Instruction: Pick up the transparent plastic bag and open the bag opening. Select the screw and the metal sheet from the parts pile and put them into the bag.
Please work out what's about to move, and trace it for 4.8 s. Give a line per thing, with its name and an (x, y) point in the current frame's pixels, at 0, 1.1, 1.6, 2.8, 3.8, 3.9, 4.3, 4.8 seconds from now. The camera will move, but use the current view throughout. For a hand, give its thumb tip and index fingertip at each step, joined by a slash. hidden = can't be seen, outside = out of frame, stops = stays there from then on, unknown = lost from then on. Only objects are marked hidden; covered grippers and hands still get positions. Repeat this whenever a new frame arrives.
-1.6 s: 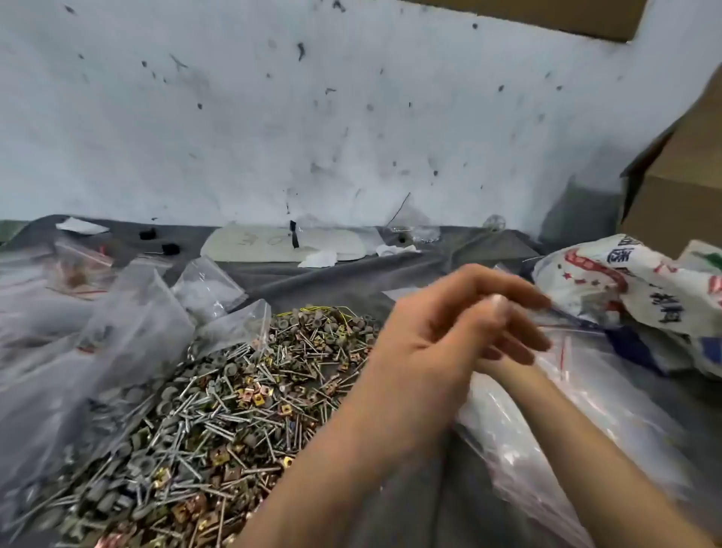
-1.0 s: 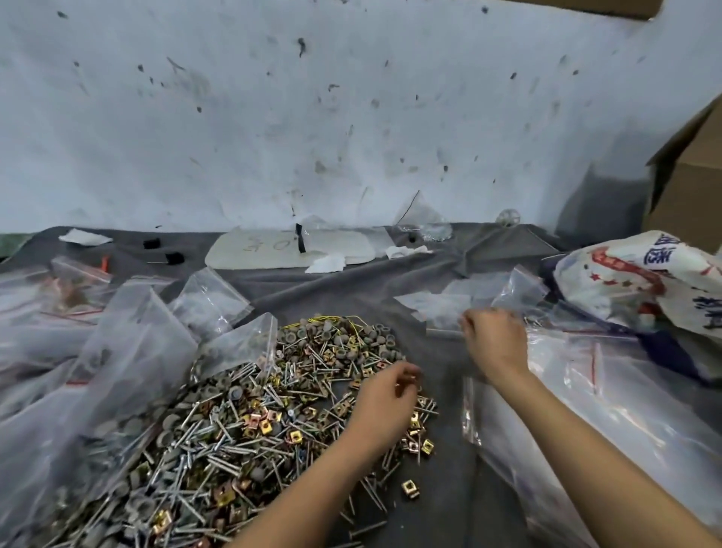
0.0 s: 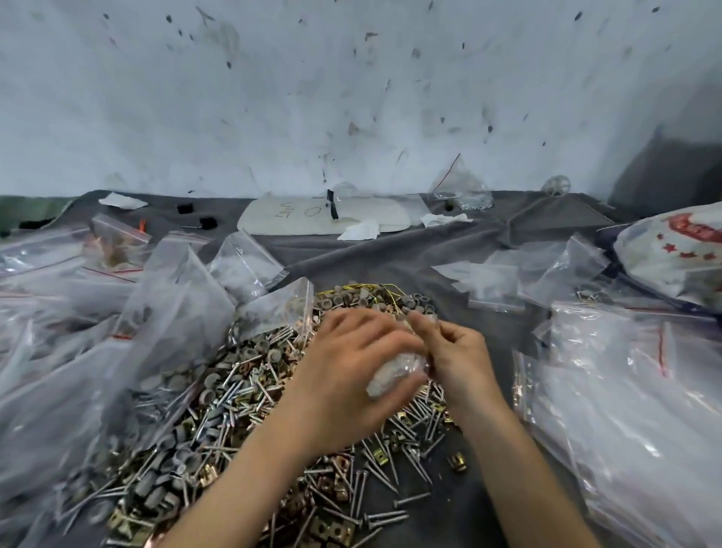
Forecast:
small clear zip bag with red strip: (397, 373) (365, 362) (366, 369) (366, 342) (389, 368) (375, 368) (356, 342) (378, 350)
silver screw: hidden hidden hidden hidden hidden hidden (403, 421) (368, 322)
left hand: (420, 365)/(417, 338) (398, 389)/(387, 400) (374, 366)/(365, 381) (333, 337)/(343, 337) (342, 347)/(355, 349) (337, 343)/(348, 344) (314, 328)/(322, 324) (347, 356)/(354, 352)
right hand: (408, 311)/(401, 340) (382, 342)/(408, 383) (386, 351)/(379, 340) (418, 410)/(418, 409) (436, 331)/(420, 325) (412, 406)/(405, 402) (411, 420)/(406, 417) (384, 306)/(379, 300)

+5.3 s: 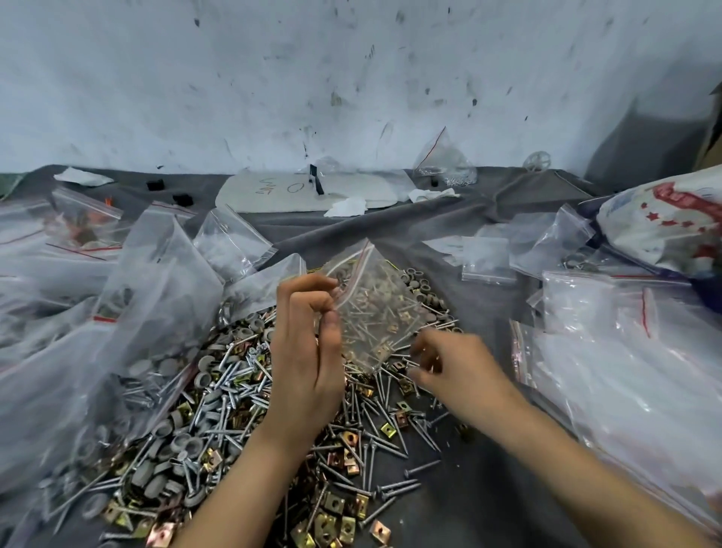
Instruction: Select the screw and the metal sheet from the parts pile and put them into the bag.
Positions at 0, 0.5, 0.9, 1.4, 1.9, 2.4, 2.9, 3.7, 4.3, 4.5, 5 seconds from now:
silver screw: hidden (432, 321) (355, 277) hidden hidden hidden hidden hidden hidden hidden hidden
silver screw: hidden hidden hidden hidden (402, 357) (366, 248) hidden hidden hidden hidden hidden
left hand: (328, 308)/(336, 305) (332, 307)/(341, 305) (342, 312)/(351, 311) (322, 305)/(332, 301) (319, 305)/(331, 299) (335, 308)/(346, 305) (330, 307)/(340, 303) (328, 305)/(338, 299) (343, 307)/(349, 304) (341, 307)/(348, 304) (329, 304)/(337, 298)
right hand: (406, 369)/(408, 355) (425, 322)/(419, 319) (358, 265)/(353, 259) (405, 370)/(401, 364) (412, 359)/(411, 360) (357, 234)/(345, 222) (416, 254)/(406, 245) (420, 257)/(413, 237) (401, 240)/(385, 229) (415, 314)/(400, 312) (403, 355)/(400, 348)

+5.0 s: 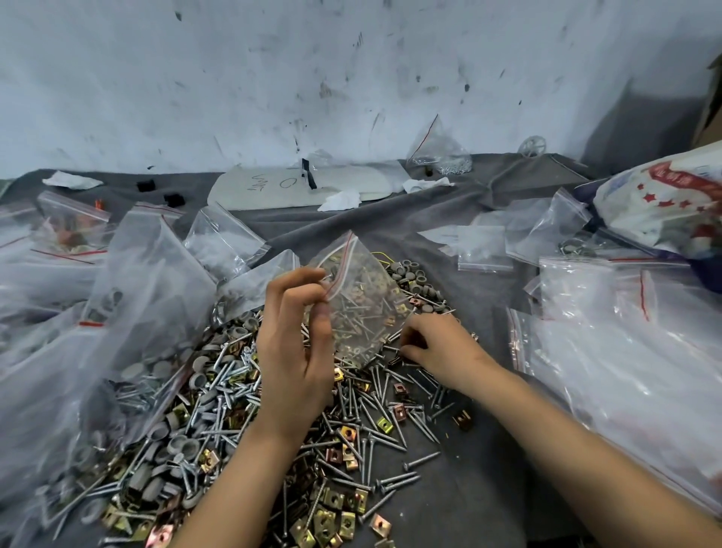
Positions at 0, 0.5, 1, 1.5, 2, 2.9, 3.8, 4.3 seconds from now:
small clear zip bag with red strip: (359, 298) (363, 299) (368, 305) (356, 295) (356, 294) (362, 291) (364, 292) (375, 302)
silver screw: (393, 348) (378, 234) (348, 249) hidden hidden hidden hidden hidden
small square metal clip: hidden hidden hidden hidden hidden hidden (415, 312) (390, 271)
left hand: (320, 299)/(328, 293) (335, 301)/(339, 296) (338, 300)/(342, 295) (323, 296)/(329, 291) (329, 298)/(329, 291) (347, 300)/(346, 293) (345, 303)/(346, 295) (358, 308)/(362, 299)
right hand: (400, 348)/(397, 340) (402, 224)/(379, 219) (353, 226)/(334, 222) (417, 331)/(409, 328) (421, 323)/(414, 321) (407, 290)/(395, 283) (412, 318)/(412, 309) (390, 274)/(392, 257)

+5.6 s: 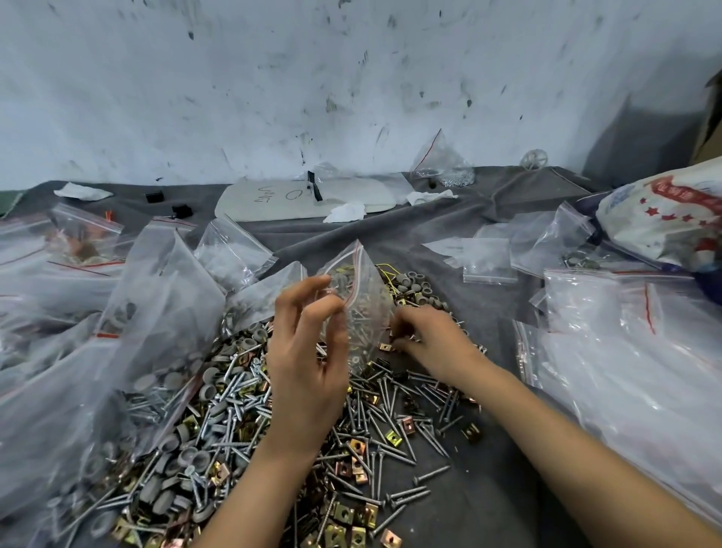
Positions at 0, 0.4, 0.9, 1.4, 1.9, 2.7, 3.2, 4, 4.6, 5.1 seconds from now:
small clear zip bag with red strip: (360, 303) (375, 314) (366, 303) (367, 302) (369, 306) (344, 304) (347, 302) (369, 305) (381, 327) (331, 298)
left hand: (337, 310)/(341, 301) (351, 314)/(354, 303) (344, 311)/(348, 302) (341, 308)/(346, 300) (344, 312)/(349, 304) (309, 299)/(315, 286) (325, 305)/(326, 271) (350, 309)/(351, 303) (354, 315)/(360, 307) (305, 297)/(306, 284)
right hand: (394, 341)/(389, 329) (353, 262)/(349, 253) (385, 339)/(381, 333) (410, 292)/(404, 287) (396, 235)/(376, 224) (401, 330)/(393, 325) (404, 305)/(396, 295) (369, 237)/(387, 218) (343, 253)/(359, 245) (430, 319)/(424, 315)

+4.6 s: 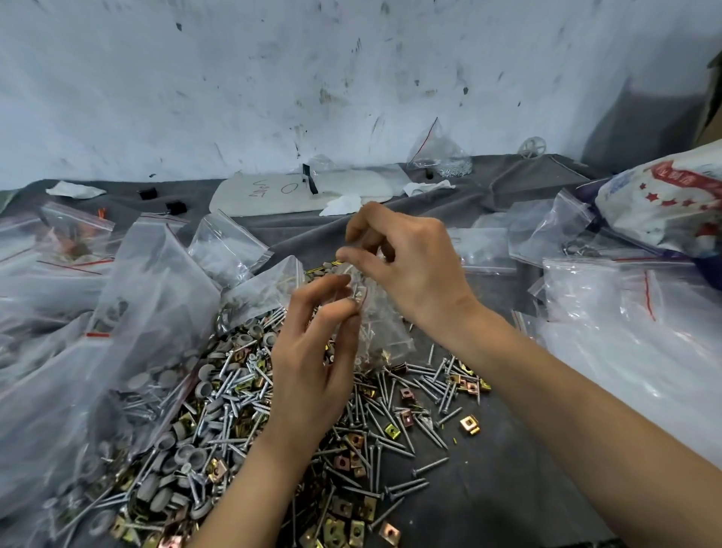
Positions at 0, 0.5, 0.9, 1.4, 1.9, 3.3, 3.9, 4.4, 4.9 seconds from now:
small clear zip bag with red strip: (376, 320) (325, 291) (326, 286) (343, 287) (355, 291) (356, 288) (358, 291) (352, 289) (361, 302)
gray plastic cap: hidden hidden (379, 298) (399, 249) hidden hidden hidden hidden hidden
small square metal clip: hidden hidden hidden hidden hidden hidden hidden (400, 300) (337, 261)
left hand: (348, 308)/(354, 300) (298, 291)/(299, 278) (301, 295)/(305, 283) (321, 299)/(326, 287) (331, 301)/(338, 293) (332, 301)/(339, 293) (333, 302)/(338, 293) (329, 301)/(334, 293) (336, 302)/(344, 295)
right hand: (336, 246)/(352, 237) (427, 311)/(422, 307) (387, 298)/(373, 286) (400, 249)/(395, 243) (391, 211)/(384, 190) (379, 237)/(392, 227) (417, 299)/(407, 289) (396, 299)/(396, 296) (342, 261)/(336, 251)

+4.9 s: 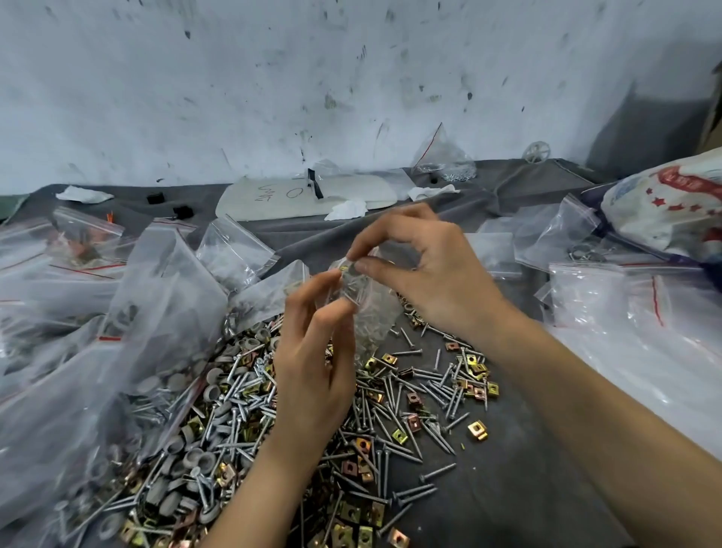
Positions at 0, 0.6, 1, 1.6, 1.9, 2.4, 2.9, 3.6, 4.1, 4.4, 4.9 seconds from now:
small clear zip bag with red strip: (370, 307) (368, 295) (373, 298) (372, 298) (371, 298) (363, 293) (364, 296) (366, 298) (363, 294) (364, 301) (382, 312)
left hand: (346, 307)/(353, 300) (348, 306)/(352, 300) (350, 311)/(356, 302) (348, 311)/(355, 302) (349, 309)/(356, 301) (342, 305)/(347, 298) (344, 310)/(351, 302) (348, 308)/(355, 304) (347, 308)/(355, 300) (345, 306)/(351, 299) (341, 290)/(344, 277)
right hand: (351, 266)/(346, 257) (437, 317)/(437, 313) (434, 311)/(446, 307) (376, 234)/(389, 226) (393, 231)/(389, 224) (431, 308)/(429, 303) (427, 272)/(425, 272) (407, 299)/(405, 298) (390, 223)/(397, 217) (364, 242)/(357, 236) (396, 268)/(395, 265)

